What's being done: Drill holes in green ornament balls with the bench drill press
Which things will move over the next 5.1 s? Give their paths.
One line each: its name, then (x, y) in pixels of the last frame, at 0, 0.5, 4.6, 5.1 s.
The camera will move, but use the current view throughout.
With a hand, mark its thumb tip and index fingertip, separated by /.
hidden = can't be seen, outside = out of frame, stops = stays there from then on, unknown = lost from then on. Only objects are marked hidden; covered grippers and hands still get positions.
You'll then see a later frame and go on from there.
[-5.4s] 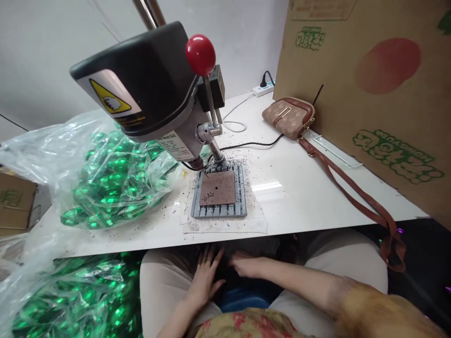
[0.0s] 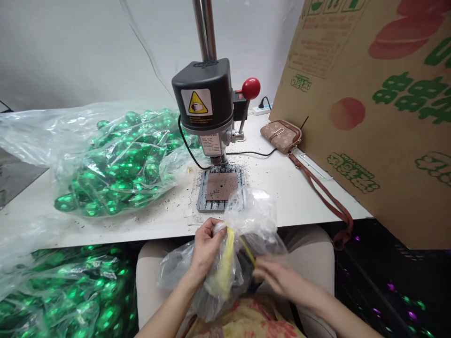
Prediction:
empty clear plastic bag: (222, 258) (232, 263) (203, 268) (222, 280)
yellow tie strip: (236, 253) (389, 226) (310, 168) (310, 168)
left hand: (231, 232)/(231, 234) (222, 254)/(225, 254) (113, 258)/(106, 257) unknown
right hand: (256, 278)/(267, 281) (415, 223)/(401, 239) unknown

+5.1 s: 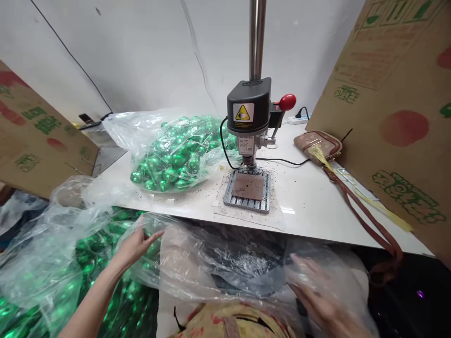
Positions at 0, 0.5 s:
empty clear plastic bag: (236, 268) (245, 249)
right hand: (309, 286)/(297, 269) (281, 228)/(281, 208)

